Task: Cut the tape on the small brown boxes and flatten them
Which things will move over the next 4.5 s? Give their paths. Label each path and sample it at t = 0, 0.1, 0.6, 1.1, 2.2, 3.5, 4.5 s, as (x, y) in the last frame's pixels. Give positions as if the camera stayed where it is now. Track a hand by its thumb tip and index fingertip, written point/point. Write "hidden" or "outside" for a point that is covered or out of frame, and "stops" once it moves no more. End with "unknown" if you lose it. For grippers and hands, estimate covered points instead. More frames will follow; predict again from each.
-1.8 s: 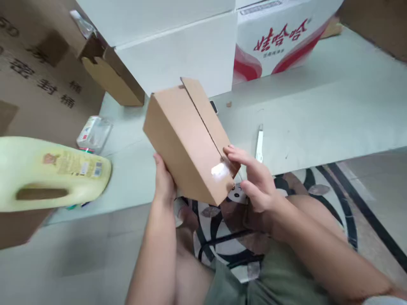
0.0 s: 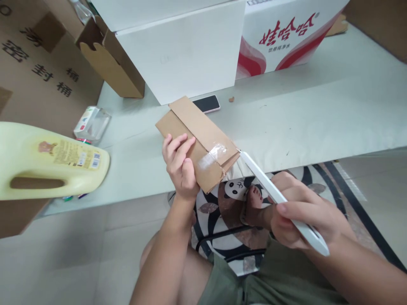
white utility knife: (280, 199) (269, 206) (254, 197) hidden (255, 192) (255, 184) (304, 176)
right hand: (265, 211)/(259, 215) (270, 221)/(258, 223) (259, 218)/(245, 205) unknown

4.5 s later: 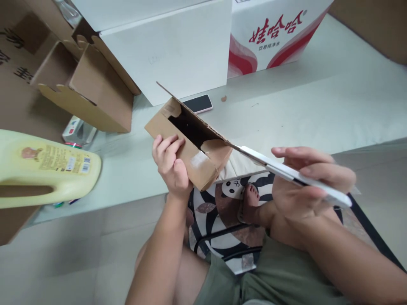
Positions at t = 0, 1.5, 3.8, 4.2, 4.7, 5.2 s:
small brown taped box: (189, 142) hidden (187, 160) (178, 149) (188, 147) (300, 114)
white utility knife: (291, 175) (261, 141) stops
right hand: (316, 195)/(289, 173) (223, 152)/(217, 151) (246, 138)/(247, 137) (244, 139)/(245, 134) (231, 147)/(237, 155) (364, 137)/(366, 150)

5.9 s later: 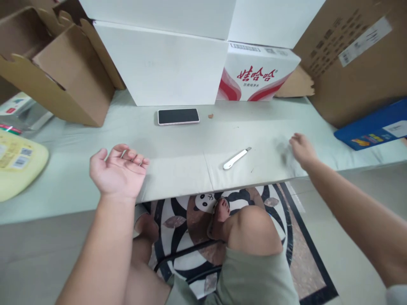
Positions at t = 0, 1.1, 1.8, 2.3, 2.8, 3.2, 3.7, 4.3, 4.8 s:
small brown taped box: (64, 76) (64, 76) (64, 76) (64, 76) (64, 76) (64, 76) (61, 82) (132, 191) (159, 167)
left hand: (101, 149)/(122, 150) (95, 151)/(109, 161) (73, 159)/(87, 169) (39, 174)/(44, 179) (36, 176)/(42, 184) (35, 179)/(39, 191) (16, 190)/(14, 206) outside outside/(47, 171)
right hand: (288, 137)/(288, 134) (276, 153)/(275, 146) (271, 156)/(270, 152) (231, 160)/(228, 159) unknown

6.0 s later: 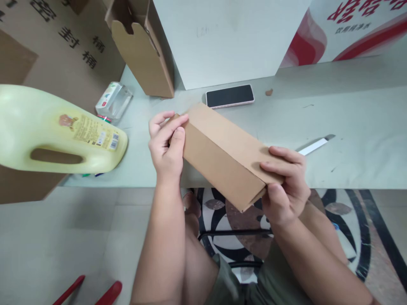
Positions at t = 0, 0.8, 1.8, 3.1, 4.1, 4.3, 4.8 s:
small brown taped box: (226, 157) (199, 176) (190, 192) (189, 190) (175, 213) (190, 200) (204, 186)
left hand: (182, 127)/(186, 118) (180, 132)/(190, 125) (181, 139)/(190, 128) (186, 140)/(197, 134) (183, 142)/(199, 156) (196, 149)/(206, 166) (213, 165)/(222, 157)
right hand: (270, 183)/(259, 166) (269, 181)/(260, 169) (269, 167)/(258, 163) (269, 169)/(259, 164) (259, 209)/(273, 185) (275, 195)/(275, 164) (277, 188)/(265, 147)

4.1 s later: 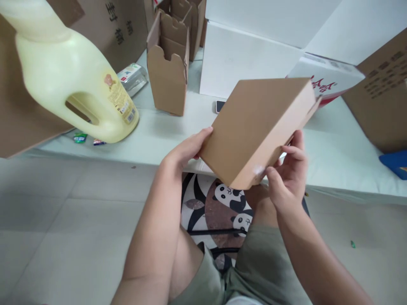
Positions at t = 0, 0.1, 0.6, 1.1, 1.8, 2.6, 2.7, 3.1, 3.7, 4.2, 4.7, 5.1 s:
white utility knife: (287, 153) (287, 153) (287, 153) (287, 153) (280, 157) (276, 166) (275, 168) (269, 179) (281, 181) (310, 183) (362, 190) (354, 191)
small brown taped box: (258, 131) (254, 135) (247, 141) (236, 138) (229, 139) (234, 138) (235, 137) (236, 136) (237, 136) (238, 135) (264, 144) (268, 144)
left hand: (211, 125)/(214, 142) (217, 133)/(218, 150) (225, 149)/(228, 148) (222, 126)/(224, 117) (216, 133)/(226, 125) (221, 132)/(228, 125) (222, 132)/(229, 125) (223, 132)/(230, 126) (226, 132)/(232, 125) (225, 133)/(229, 124) (253, 146)/(255, 136) (259, 144)/(258, 136)
right hand: (267, 166)/(276, 152) (274, 160)/(275, 143) (273, 159)/(267, 137) (250, 156)/(243, 141) (268, 170)/(271, 166) unknown

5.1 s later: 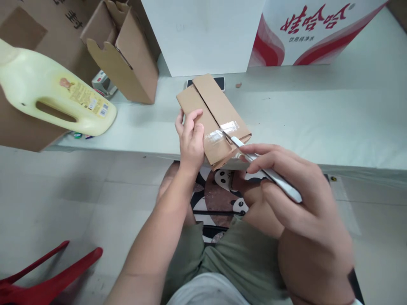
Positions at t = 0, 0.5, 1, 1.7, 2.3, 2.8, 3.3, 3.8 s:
white utility knife: (262, 167) (247, 164) (235, 163) (239, 169) (241, 173) (244, 172) (275, 170) (267, 124)
left hand: (197, 122)/(202, 113) (198, 123)/(203, 113) (198, 122)/(201, 113) (197, 121)/(200, 113) (197, 123)/(200, 113) (198, 122)/(202, 113) (193, 121)/(197, 113) (169, 130)/(175, 132)
right hand: (265, 184)/(249, 183) (247, 180)/(238, 182) (239, 181)/(228, 184) (240, 187)/(230, 190) (241, 191)/(232, 196) (246, 191)/(233, 194) (264, 185)/(257, 191) (240, 147)/(241, 139)

